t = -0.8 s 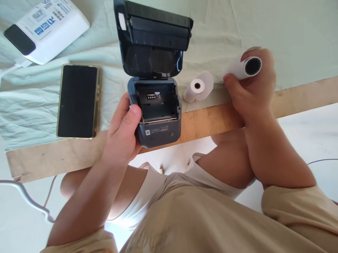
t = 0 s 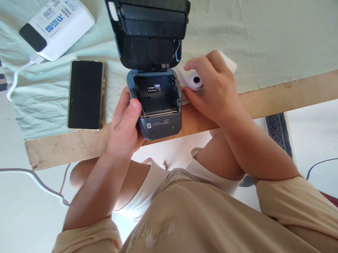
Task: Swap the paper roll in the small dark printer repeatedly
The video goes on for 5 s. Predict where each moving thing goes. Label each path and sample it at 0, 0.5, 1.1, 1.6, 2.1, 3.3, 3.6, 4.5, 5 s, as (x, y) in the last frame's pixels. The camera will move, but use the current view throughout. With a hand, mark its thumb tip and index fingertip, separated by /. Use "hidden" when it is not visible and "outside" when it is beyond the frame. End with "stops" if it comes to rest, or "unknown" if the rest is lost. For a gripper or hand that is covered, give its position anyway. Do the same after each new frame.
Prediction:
white paper roll with narrow core: (193, 82) (213, 54) (208, 81) (210, 82) (225, 80) (167, 88) (162, 98) (164, 109) (170, 116)
left hand: (139, 87)/(150, 85) (138, 88)/(147, 86) (137, 93)/(149, 84) (133, 93)/(149, 87) (134, 89)/(149, 86) (140, 88)/(151, 84) (140, 90)/(153, 91) (160, 114)/(150, 91) (165, 125)/(144, 86)
right hand: (189, 90)/(180, 74) (211, 74)/(225, 54) (208, 80)/(206, 66) (209, 72)/(203, 69) (199, 88)/(215, 73) (157, 96)/(158, 92) (153, 99)/(158, 103) (162, 109)/(160, 37) (171, 86)/(171, 91)

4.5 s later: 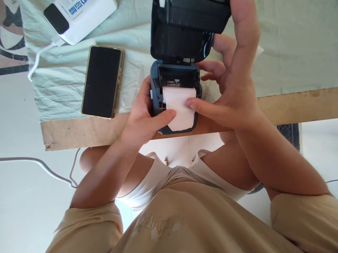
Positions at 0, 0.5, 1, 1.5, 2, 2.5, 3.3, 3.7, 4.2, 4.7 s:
small dark portable printer: (176, 88) (180, 91) (178, 94) (179, 100) (179, 97) (181, 91) (176, 90) (178, 92) stops
thin paper roll with wide black core: (259, 51) (259, 51) (259, 51) (259, 51) (259, 51) (259, 51) (259, 51) (259, 51) outside hidden
white paper roll with narrow core: (179, 104) (183, 112) (180, 121) (176, 131) (175, 125) (182, 100) (279, 15) (230, 49) stops
left hand: (175, 108)/(167, 84) (178, 121)/(162, 78) (179, 118)/(162, 65) (173, 97)/(171, 86) (151, 76)/(164, 91) (166, 79)/(174, 86) (160, 75)/(167, 86) (162, 76)/(170, 84) (162, 79)/(170, 87) (164, 81)/(168, 84)
right hand: (179, 104)/(188, 25) (195, 80)/(192, 85) (184, 105)/(185, 83) (181, 115)/(182, 72) (183, 118)/(176, 75) (230, 49)/(243, 66) (242, 54)/(236, 24) (215, 71)/(227, 39) (260, 18)/outside (299, 9)/(304, 14)

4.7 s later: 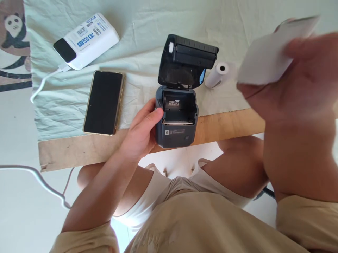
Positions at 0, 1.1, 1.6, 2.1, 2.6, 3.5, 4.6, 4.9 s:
thin paper roll with wide black core: (275, 53) (228, 99) (182, 106) (179, 121) (183, 126) (180, 144) (185, 119) (184, 116)
left hand: (164, 102)/(168, 103) (163, 101)/(168, 105) (171, 108)/(170, 103) (169, 108)/(170, 108) (180, 127)/(168, 106) (179, 115)/(174, 105) (172, 105)/(174, 105) (173, 105)/(174, 102)
right hand: (262, 53)/(267, 54) (200, 111)/(196, 73) (183, 111)/(178, 112) (182, 122)/(174, 127) (210, 95)/(203, 67) (179, 128)/(179, 96) (215, 84)/(219, 86) (191, 100)/(193, 103)

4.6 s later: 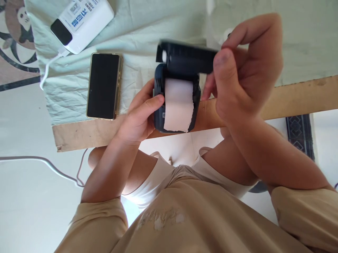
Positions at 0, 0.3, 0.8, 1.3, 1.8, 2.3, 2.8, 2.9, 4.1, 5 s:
thin paper roll with wide black core: (178, 98) (179, 96) (197, 99) (284, 40) (283, 38) (282, 35) stops
white paper roll with narrow core: (225, 45) (225, 45) (225, 45) (225, 45) (225, 45) (225, 51) (228, 51) (226, 56) (257, 49) (178, 94)
left hand: (165, 83)/(170, 85) (164, 81)/(169, 82) (166, 90)/(168, 82) (164, 83)/(168, 83) (164, 82)/(169, 81) (164, 83)/(167, 81) (165, 84)/(167, 83) (165, 84)/(167, 82) (162, 88)/(168, 86) (163, 88)/(168, 83)
right hand: (213, 49)/(220, 55) (188, 78)/(190, 82) (202, 104)/(202, 77) (253, 62)/(273, 43) (232, 66)/(239, 26) (216, 62)/(240, 10) (228, 60)/(227, 46) (229, 58)/(227, 44) (201, 98)/(200, 78) (182, 89)/(176, 96)

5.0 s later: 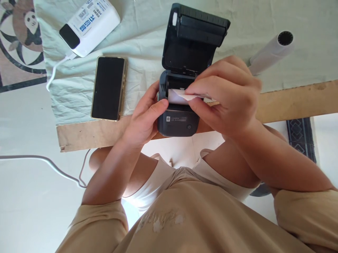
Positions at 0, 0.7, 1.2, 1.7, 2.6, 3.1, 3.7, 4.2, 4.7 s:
white paper roll with narrow core: (182, 96) (182, 108) (183, 124) (182, 124) (180, 120) (184, 102) (288, 45) (233, 62) (228, 68)
left hand: (168, 90)/(172, 85) (177, 112)/(172, 85) (175, 111)/(173, 86) (170, 94)/(175, 86) (157, 81)/(170, 83) (172, 90)/(178, 81) (171, 91)/(173, 75) stops
right hand: (186, 91)/(180, 98) (204, 73)/(202, 49) (185, 111)/(185, 70) (182, 110)/(179, 76) (190, 113)/(198, 67) (193, 86)/(196, 88) (261, 43)/(253, 49) (217, 84)/(226, 58) unknown

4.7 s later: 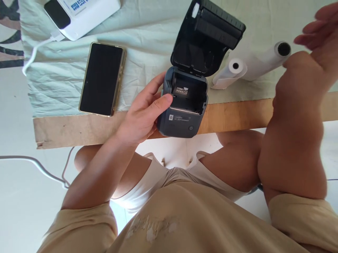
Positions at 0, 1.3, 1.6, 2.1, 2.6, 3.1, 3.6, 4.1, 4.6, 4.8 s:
thin paper roll with wide black core: (269, 60) (275, 54) (293, 44) (274, 61) (276, 56) (281, 53) (211, 86) (187, 84) (184, 104) (184, 107)
left hand: (175, 85)/(177, 74) (174, 86)/(175, 74) (175, 87)/(174, 72) (175, 87)/(174, 72) (175, 86)/(173, 72) (174, 87)/(173, 72) (173, 94)/(171, 74) (179, 96)/(176, 75) (177, 98)/(177, 75) (182, 112)/(175, 73)

